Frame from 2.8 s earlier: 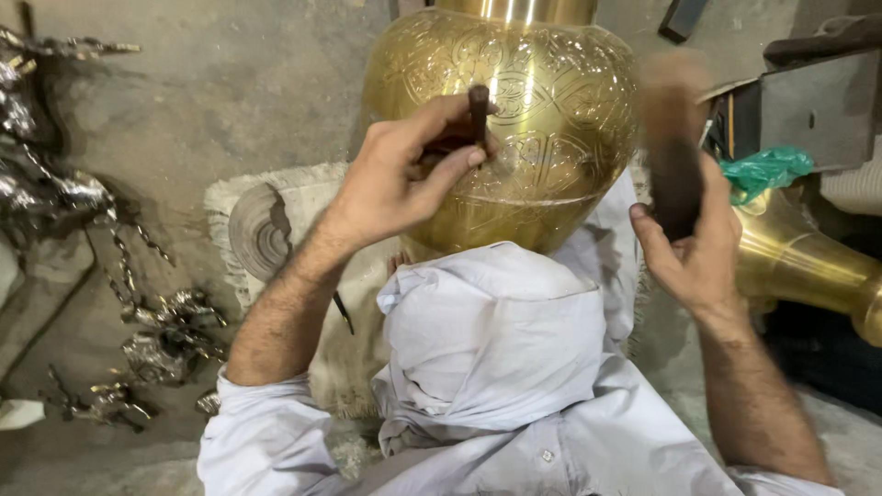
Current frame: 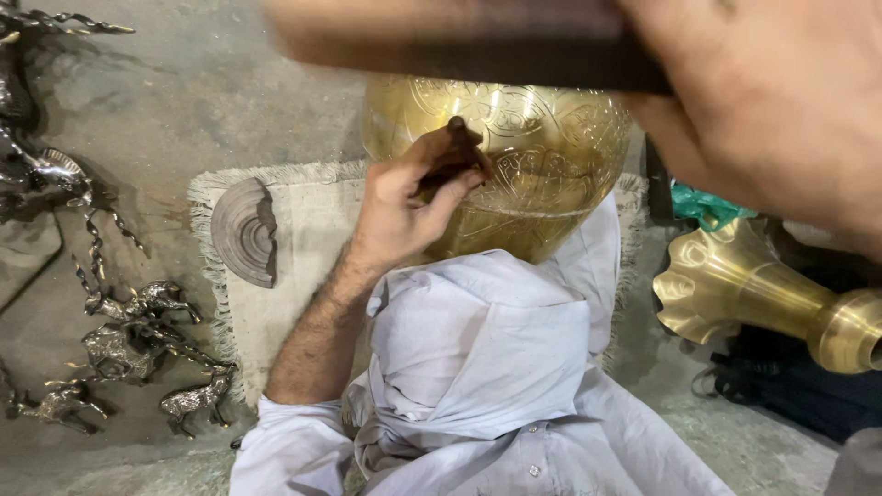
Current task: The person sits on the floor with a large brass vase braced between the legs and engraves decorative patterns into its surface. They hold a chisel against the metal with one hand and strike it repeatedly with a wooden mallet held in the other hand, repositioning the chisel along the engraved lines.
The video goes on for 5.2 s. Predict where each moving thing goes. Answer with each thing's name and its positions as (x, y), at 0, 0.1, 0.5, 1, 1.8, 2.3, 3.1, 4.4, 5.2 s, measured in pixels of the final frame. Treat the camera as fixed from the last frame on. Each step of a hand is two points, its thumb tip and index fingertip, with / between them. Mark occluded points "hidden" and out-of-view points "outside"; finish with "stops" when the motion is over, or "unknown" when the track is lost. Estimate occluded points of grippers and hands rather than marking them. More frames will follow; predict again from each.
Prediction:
small dark metal chisel: (470, 149) (483, 162) (509, 170) (547, 219) (305, 195) (332, 160) (491, 109) (563, 135) (541, 127)
flat wooden mallet stick: (475, 39) (540, 90) (611, 144) (667, 259) (603, 233) (593, 220) (609, 205) (683, 123) (674, 93)
left hand: (470, 178)/(461, 139) (477, 177)/(483, 150) (500, 193)/(528, 162) (499, 210)/(550, 204) (327, 203)/(302, 175) (358, 177)/(335, 140) (490, 146)/(497, 101) (541, 164)/(580, 114) (525, 166)/(539, 112)
right hand: (651, 92)/(582, 13) (678, 97)/outside (715, 156)/(720, 88) (638, 245)/(706, 231) (567, 244)/(579, 234) (556, 227)/(573, 213) (570, 243)/(586, 219) (674, 167)/(730, 110) (687, 143)/(726, 71)

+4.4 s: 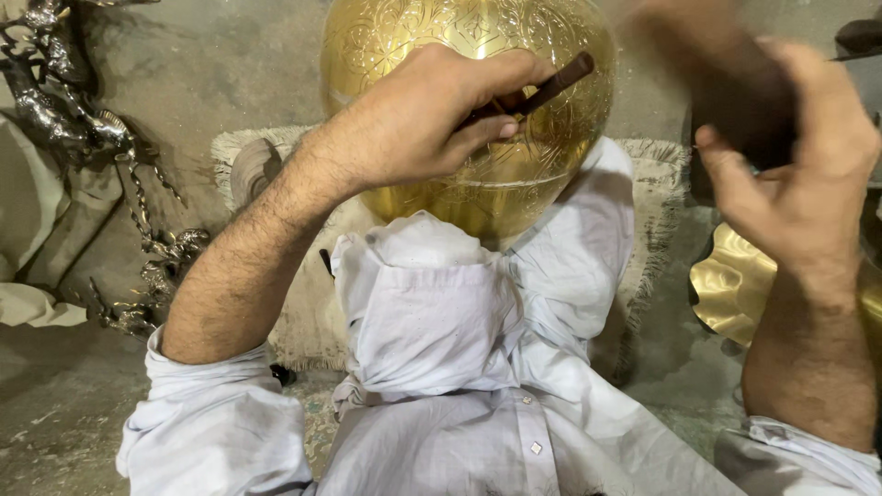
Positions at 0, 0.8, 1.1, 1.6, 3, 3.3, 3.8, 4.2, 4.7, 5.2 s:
small dark metal chisel: (540, 94) (511, 85) (512, 102) (517, 84) (550, 108) (557, 120) (552, 119) (556, 124) (545, 137) (505, 98)
flat wooden mallet stick: (717, 76) (685, 37) (651, 37) (717, 60) (816, 81) (726, 140) (692, 122) (814, 119) (710, 162) (810, 61)
left hand: (518, 129)/(557, 68) (497, 131)/(506, 68) (498, 145)/(508, 82) (498, 130)/(511, 66) (519, 143)/(556, 89) (520, 151)/(567, 107) (518, 151)/(566, 105) (525, 148)/(569, 108) (512, 159)/(563, 125) (488, 137)/(507, 73)
right hand: (704, 133)/(777, 56) (709, 102)/(747, 3) (723, 107)/(750, 21) (684, 107)/(722, 28) (694, 127)/(779, 52) (675, 156)/(746, 104) (682, 164)/(733, 115) (675, 178)/(777, 118) (674, 186)/(735, 129) (698, 109)/outside

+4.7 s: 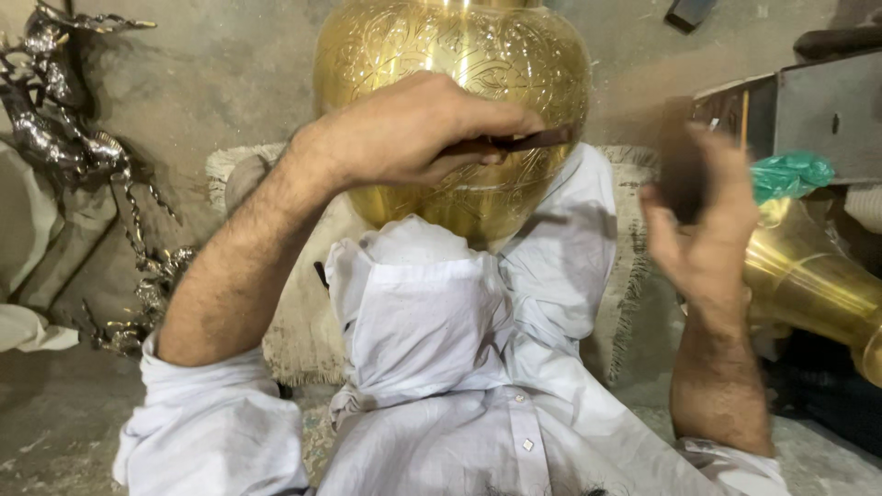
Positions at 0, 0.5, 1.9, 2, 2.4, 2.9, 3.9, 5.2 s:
small dark metal chisel: (526, 142) (488, 107) (478, 102) (476, 100) (447, 94) (470, 87) (485, 112) (525, 134)
flat wooden mallet stick: (684, 163) (760, 64) (612, 71) (625, 63) (587, 146) (565, 173) (560, 82) (668, 161)
left hand: (497, 164)/(542, 130) (474, 144)/(489, 84) (470, 144)/(476, 89) (465, 139)/(477, 83) (457, 135)/(451, 80) (473, 122)/(466, 72) (476, 135)/(487, 86) (501, 156)/(539, 123)
right hand: (652, 187)/(704, 131) (666, 112)/outside (683, 137)/(685, 28) (676, 122)/(687, 17) (591, 207)/(623, 146) (579, 223)/(602, 169) (650, 137)/(659, 106) (619, 185)/(689, 140)

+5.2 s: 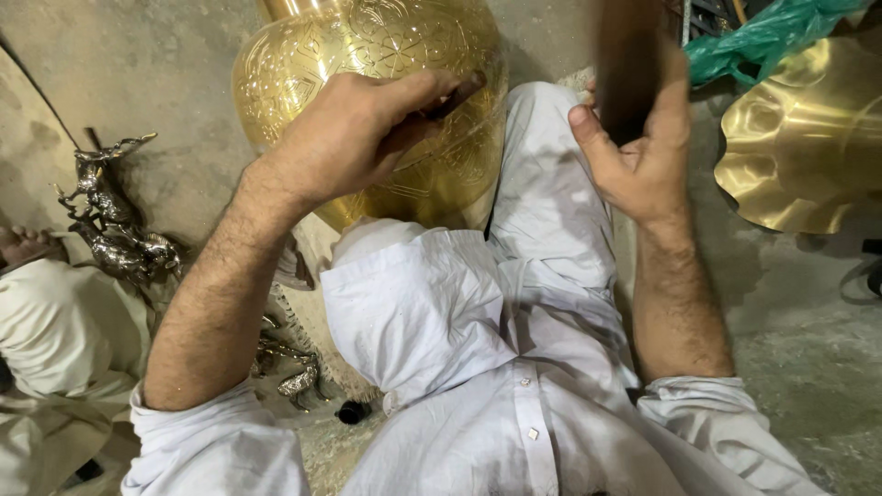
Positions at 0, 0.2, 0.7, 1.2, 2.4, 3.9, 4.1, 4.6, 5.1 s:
small dark metal chisel: (452, 99) (459, 108) (473, 119) (484, 136) (479, 161) (442, 119) (435, 120) (428, 121) (423, 129)
flat wooden mallet stick: (628, 62) (612, 76) (666, 118) (605, 150) (600, 188) (642, 82) (588, 75) (633, 57) (531, 99)
left hand: (440, 130)/(458, 83) (440, 133)/(460, 95) (454, 140)/(476, 113) (459, 149)/(494, 126) (453, 160)/(485, 160) (419, 151)/(448, 103) (417, 152)/(438, 106) (416, 152)/(429, 111) (411, 155)/(429, 116)
right hand: (583, 109)/(645, 29) (576, 119)/(636, 53) (570, 148)/(640, 106) (519, 167)/(576, 127) (524, 178)/(597, 134) (586, 150)/(654, 78) (587, 146)/(630, 68) (595, 134)/(678, 25) (606, 137)/(598, 63)

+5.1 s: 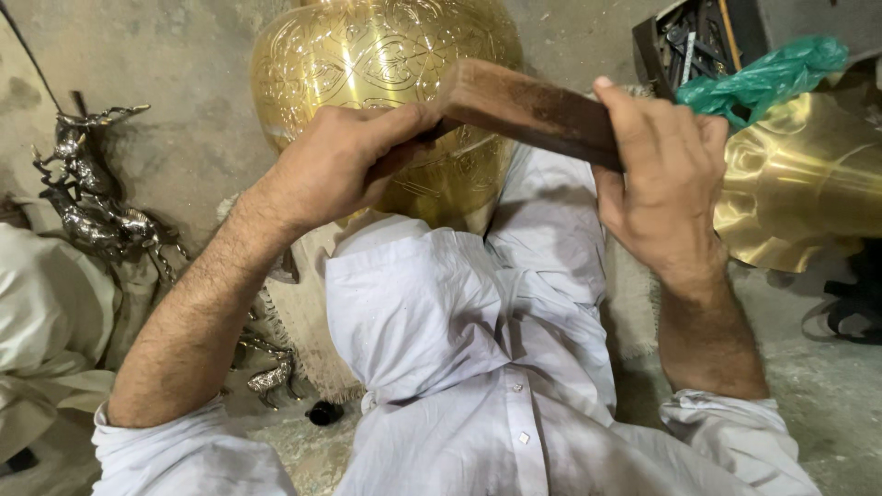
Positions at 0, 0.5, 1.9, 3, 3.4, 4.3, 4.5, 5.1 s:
small dark metal chisel: (436, 131) (435, 131) (497, 137) (497, 180) (496, 173) (481, 134) (474, 129) (445, 125)
flat wooden mallet stick: (540, 116) (573, 106) (529, 204) (553, 194) (550, 197) (632, 173) (635, 144) (539, 112)
left hand: (421, 155)/(443, 118) (418, 159)/(438, 120) (471, 132)/(518, 131) (461, 179)/(498, 179) (467, 163)/(493, 168) (456, 153)/(478, 127) (444, 149)/(484, 109) (420, 156)/(446, 109)
right hand: (606, 160)/(609, 88) (586, 151)/(623, 84) (475, 248)/(488, 225) (483, 246)/(487, 230) (501, 255)/(498, 247) (564, 263)/(570, 244) (579, 249)/(593, 224) (590, 234)/(620, 188)

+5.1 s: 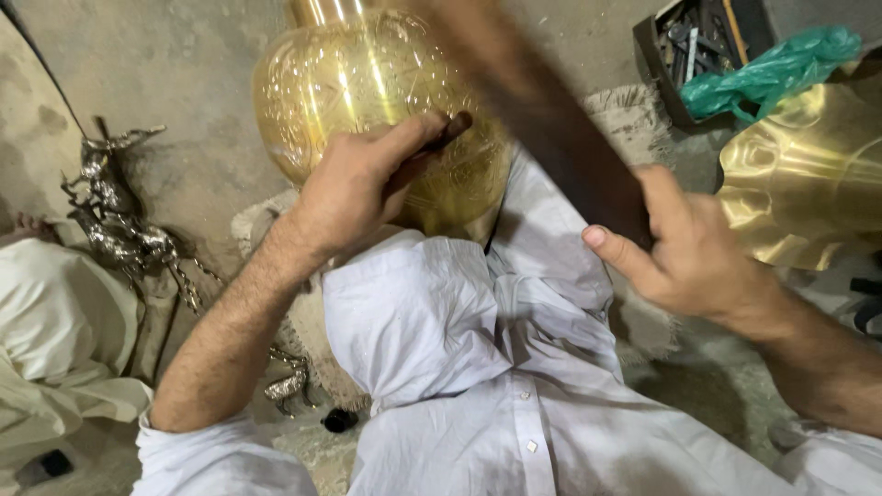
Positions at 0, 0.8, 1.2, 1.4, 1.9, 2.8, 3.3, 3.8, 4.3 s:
small dark metal chisel: (444, 135) (461, 146) (484, 163) (492, 175) (501, 189) (502, 191) (504, 193) (497, 191) (442, 89)
flat wooden mallet stick: (537, 117) (515, 131) (545, 161) (629, 201) (560, 197) (597, 209) (579, 207) (588, 208) (709, 166)
left hand: (421, 166)/(443, 119) (425, 180)/(461, 131) (452, 169)/(481, 150) (456, 162)/(494, 161) (468, 177)/(506, 184) (467, 192)/(508, 186) (465, 188)/(506, 187) (463, 197)/(507, 191) (439, 124)/(443, 59)
right hand: (594, 238)/(624, 190) (562, 247)/(588, 217) (540, 258)/(551, 223) (521, 258)/(510, 256) (494, 252)/(504, 230) (516, 252)/(529, 221) (492, 256)/(505, 234) (514, 259)/(526, 233) (560, 217)/(595, 188)

